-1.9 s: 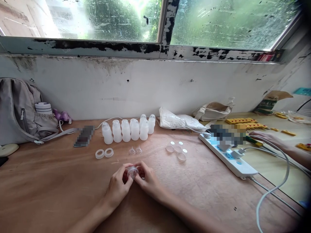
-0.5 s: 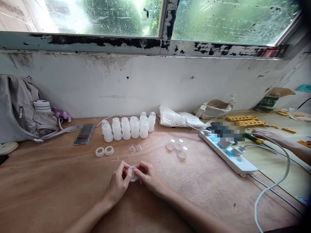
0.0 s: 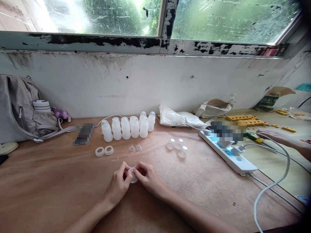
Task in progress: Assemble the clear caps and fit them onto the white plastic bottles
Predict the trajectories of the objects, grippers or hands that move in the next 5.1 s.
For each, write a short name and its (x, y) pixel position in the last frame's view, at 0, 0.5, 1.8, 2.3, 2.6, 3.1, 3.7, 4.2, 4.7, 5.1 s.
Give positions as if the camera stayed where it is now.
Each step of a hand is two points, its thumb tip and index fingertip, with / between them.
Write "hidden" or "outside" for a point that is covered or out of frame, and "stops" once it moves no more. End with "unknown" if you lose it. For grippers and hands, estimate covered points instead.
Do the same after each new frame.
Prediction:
left hand: (132, 171)/(131, 175) (133, 167)/(133, 171) (133, 168)/(133, 171) (132, 168)/(131, 174) (131, 168)/(130, 173) (132, 169)/(130, 174) (134, 171)/(132, 168) (133, 172)/(132, 170) (132, 170)/(132, 169) (131, 168)/(132, 166)
right hand: (133, 169)/(134, 175) (134, 167)/(135, 173) (134, 166)/(133, 168) (133, 167)/(135, 171) (132, 167)/(133, 170) (132, 169)/(134, 172) (136, 170)/(134, 168) (137, 172)/(135, 170) (134, 170)/(134, 171) (136, 165)/(135, 160)

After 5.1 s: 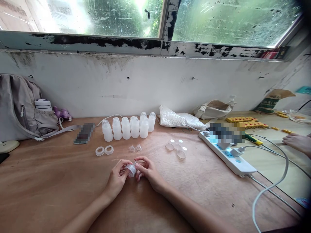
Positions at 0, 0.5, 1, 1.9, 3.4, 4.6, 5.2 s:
clear screw collar with nipple: (131, 170) (130, 167) (151, 148) (152, 152) (153, 147) (149, 152) (150, 156)
white plastic bottle: (133, 119) (133, 119) (133, 119) hidden (140, 158) (137, 158) (139, 161)
left hand: (131, 168)/(132, 165) (131, 168)/(132, 162) (132, 141)/(134, 137) (139, 120)/(135, 118) (146, 164)/(138, 149) (140, 163)/(139, 152) (142, 166)/(142, 155)
right hand: (136, 164)/(135, 160) (136, 165)/(137, 167) (156, 146)/(156, 149) (153, 146)/(155, 149) (159, 144)/(158, 147) (155, 148)/(154, 148) (154, 147)/(160, 157)

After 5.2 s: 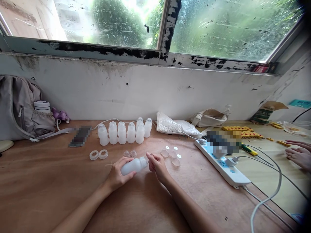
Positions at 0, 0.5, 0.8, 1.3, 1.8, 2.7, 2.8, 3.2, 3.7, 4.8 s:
clear screw collar with nipple: (144, 162) (143, 159) (143, 159) (149, 165) (150, 163) (146, 162) (144, 161) (141, 159) (145, 163) (147, 177)
white plastic bottle: (132, 167) (132, 166) (133, 167) (138, 182) (140, 174) (136, 168) (135, 168) (132, 165) (133, 168) (134, 178)
clear dome cap: (176, 161) (176, 161) (176, 161) (176, 161) (176, 161) (173, 155) (165, 147) (149, 155) (150, 163) (153, 177)
left hand: (134, 172)/(135, 161) (135, 171)/(133, 159) (137, 173)/(137, 161) (138, 172)/(147, 181) (145, 181)/(146, 168) (138, 174)/(137, 160) (137, 174)/(136, 159) (133, 170)/(133, 157) (134, 174)/(135, 159) (136, 186)/(139, 169)
right hand: (148, 153)/(154, 164) (143, 159)/(143, 156) (142, 161)/(141, 156) (147, 164)/(143, 159) (144, 160)/(145, 161) (171, 152)/(170, 152) (168, 143)/(166, 144) (153, 149)/(151, 152) (150, 152)/(147, 159) (146, 157)/(145, 169)

